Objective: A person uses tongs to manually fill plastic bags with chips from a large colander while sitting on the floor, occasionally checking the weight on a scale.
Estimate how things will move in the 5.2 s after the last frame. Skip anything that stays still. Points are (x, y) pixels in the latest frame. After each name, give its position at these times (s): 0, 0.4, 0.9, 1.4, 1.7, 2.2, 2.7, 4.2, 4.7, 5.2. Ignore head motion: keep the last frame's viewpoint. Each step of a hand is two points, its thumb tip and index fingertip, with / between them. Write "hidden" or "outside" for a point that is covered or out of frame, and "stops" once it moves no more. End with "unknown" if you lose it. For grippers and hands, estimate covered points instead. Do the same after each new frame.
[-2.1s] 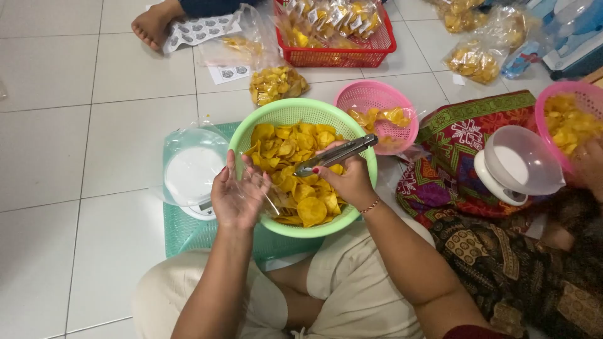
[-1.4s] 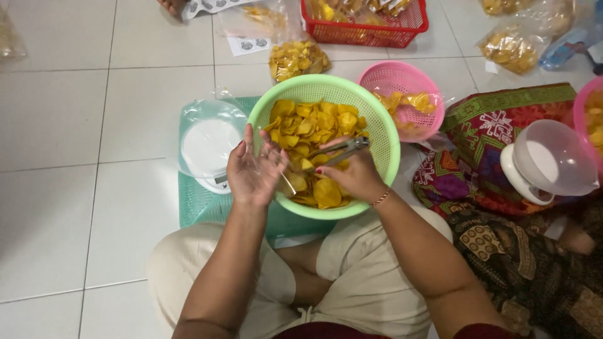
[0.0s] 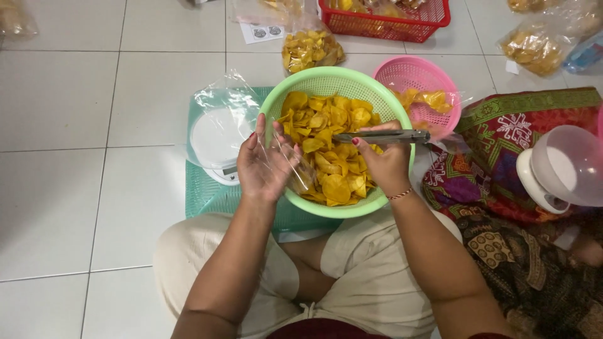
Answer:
metal tongs: (382, 137) (378, 136) (405, 126) (395, 127) (397, 124) (391, 128) (394, 127) (384, 137) (391, 175) (368, 178)
clear plastic bag: (259, 143) (260, 144) (262, 143) (265, 142) (264, 141) (265, 142) (265, 142) (264, 143) (278, 157) (280, 156)
yellow chip: hidden hidden hidden hidden hidden hidden hidden hidden (304, 183) (288, 164)
right hand: (353, 137)/(372, 132) (349, 139)/(368, 132) (378, 127)/(394, 125) (372, 135)/(382, 129) (374, 136)/(382, 128) (368, 137)/(378, 127) (366, 132)/(379, 122) (356, 145)/(366, 129) (379, 196)/(392, 168) (349, 194)/(363, 172)

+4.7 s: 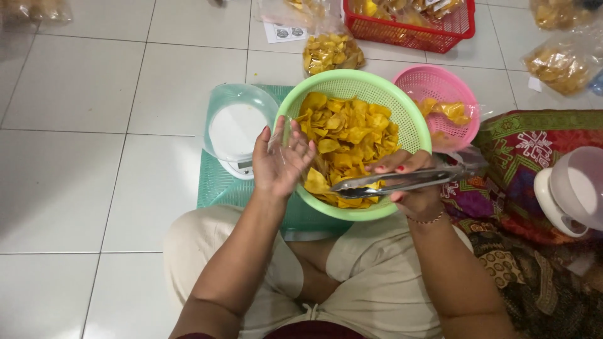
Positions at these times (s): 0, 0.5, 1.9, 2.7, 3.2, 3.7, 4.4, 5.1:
metal tongs: (405, 180) (381, 182) (368, 195) (376, 173) (375, 173) (397, 170) (405, 169) (386, 192)
clear plastic bag: (292, 155) (294, 155) (298, 154) (306, 126) (306, 137) (306, 138) (316, 147) (308, 161)
yellow chip: (318, 182) (302, 163) (294, 151) (301, 124) (301, 129) (299, 128) (305, 134) (299, 152)
left hand: (267, 129)/(280, 118) (267, 130)/(280, 119) (274, 133)/(283, 115) (319, 154)/(330, 142) (318, 153)/(322, 158) (314, 150)/(319, 157) (283, 126)/(298, 120) (279, 141)/(273, 114)
right hand: (391, 200)/(406, 174) (360, 197)/(377, 176) (341, 199)/(356, 187) (352, 171)/(370, 163) (354, 176)/(374, 162) (368, 175)/(393, 153) (376, 168)/(395, 158) (353, 194)/(373, 178)

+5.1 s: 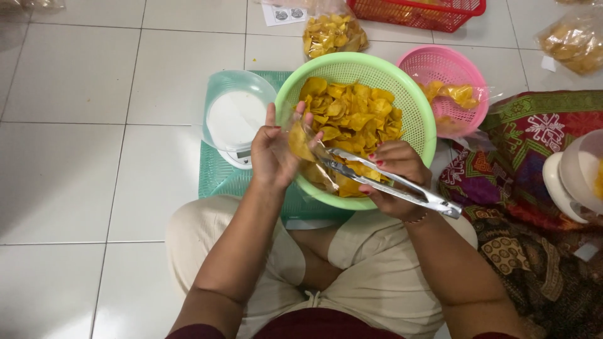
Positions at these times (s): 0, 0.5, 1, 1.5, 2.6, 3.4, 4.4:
metal tongs: (390, 183) (399, 190) (367, 189) (362, 190) (437, 133) (426, 125) (430, 122)
clear plastic bag: (309, 151) (299, 143) (307, 145) (298, 142) (271, 126) (282, 137) (284, 138)
yellow chip: (300, 141) (290, 133) (301, 128) (287, 123) (252, 114) (259, 120) (260, 121)
left hand: (279, 129)/(272, 102) (269, 130)/(257, 99) (295, 143)/(284, 101) (277, 134)/(271, 101) (239, 117)/(237, 90) (251, 118)/(258, 111) (251, 118)/(262, 108)
right hand: (356, 185)/(377, 168) (364, 190)/(383, 174) (342, 181)/(352, 172) (339, 187)/(350, 174) (412, 139)/(428, 121) (398, 122)/(415, 116) (401, 125)/(415, 116)

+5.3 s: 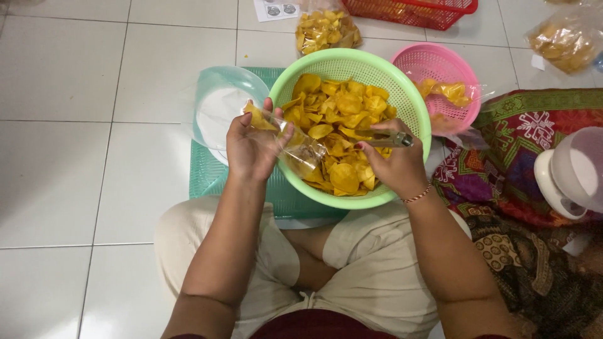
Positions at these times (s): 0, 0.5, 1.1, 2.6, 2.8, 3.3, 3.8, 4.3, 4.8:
metal tongs: (384, 138) (396, 131) (430, 137) (404, 169) (390, 176) (363, 179) (363, 181) (361, 183) (358, 184)
clear plastic bag: (281, 135) (281, 135) (283, 133) (295, 140) (301, 144) (309, 147) (305, 148) (306, 141) (300, 137)
yellow chip: (259, 117) (261, 118) (259, 115) (275, 118) (287, 121) (295, 119) hidden hidden hidden
yellow chip: hidden hidden (338, 151) (316, 150) (310, 147) (304, 135) (297, 132) (299, 124) (294, 121)
left hand: (248, 115)/(258, 105) (250, 114)/(260, 102) (249, 114)/(258, 107) (254, 114)/(280, 108) (265, 116)/(292, 112) (278, 118)/(302, 108) (274, 120)/(299, 114) (287, 123)/(310, 125) (282, 125)/(292, 130)
right hand: (361, 142)/(373, 127) (373, 133)/(384, 123) (424, 146)/(423, 128) (375, 177)/(386, 161) (360, 184)/(371, 168) (343, 181)/(355, 168) (342, 179)/(351, 165) (337, 173)/(344, 166) (336, 176)/(343, 167)

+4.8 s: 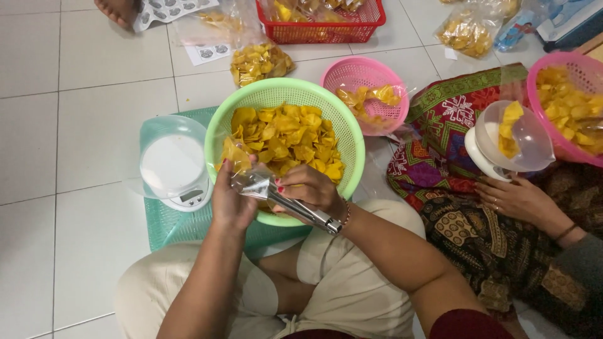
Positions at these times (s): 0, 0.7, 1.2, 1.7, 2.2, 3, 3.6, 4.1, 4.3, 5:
metal tongs: (297, 205) (306, 186) (309, 185) (311, 188) (314, 187) (307, 189) (308, 197) (313, 195) (310, 194) (314, 199)
clear plastic bag: (245, 169) (208, 168) (238, 176) (244, 175) (248, 177) (241, 171) (231, 157) (236, 173) (238, 173) (240, 181)
yellow chip: (236, 155) (191, 157) (222, 159) (227, 158) (222, 156) (217, 142) (216, 132) (204, 138) (205, 139) (200, 156)
left hand: (224, 163)/(236, 164) (177, 160)/(196, 150) (210, 161)/(227, 148) (208, 156)/(228, 144) (228, 164)/(238, 150) (226, 159)/(227, 158) (218, 154)/(222, 150) (205, 154)/(207, 148) (207, 155)/(206, 151) (172, 147)/(193, 140)
right hand: (274, 203)/(279, 193) (285, 203)/(297, 178) (287, 191)/(294, 176) (288, 193)/(295, 178) (291, 190)/(299, 177) (285, 194)/(294, 177) (285, 203)/(294, 189) (286, 212)/(297, 182) (287, 208)/(297, 183) (289, 214)/(299, 192)

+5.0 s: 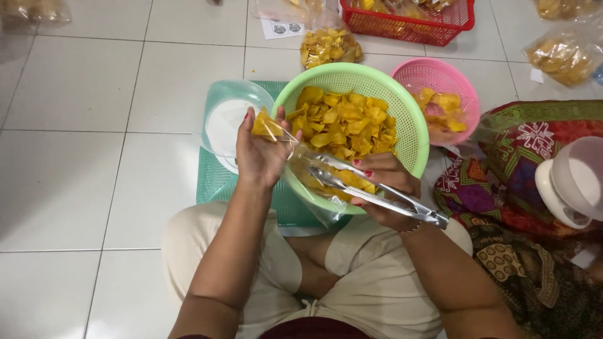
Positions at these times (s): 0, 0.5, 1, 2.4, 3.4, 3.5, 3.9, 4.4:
metal tongs: (379, 189) (432, 173) (387, 130) (380, 151) (448, 181) (434, 190) (454, 136) (413, 124)
clear plastic bag: (297, 158) (296, 160) (291, 159) (296, 160) (304, 163) (305, 166) (304, 170) (301, 171)
yellow chip: hidden hidden hidden hidden (350, 202) (325, 190) (282, 149) (281, 150)
left hand: (244, 112)/(261, 110) (237, 115)/(258, 114) (223, 116)/(249, 123) (229, 114)/(252, 115) (244, 117)/(260, 118) (243, 119)/(261, 119) stops
right hand: (350, 199)/(364, 179) (408, 182)/(430, 154) (363, 137)/(374, 123) (358, 164)/(370, 142) (443, 201)/(446, 170) (410, 208)/(426, 178) (433, 147)/(448, 124) (389, 124)/(403, 123)

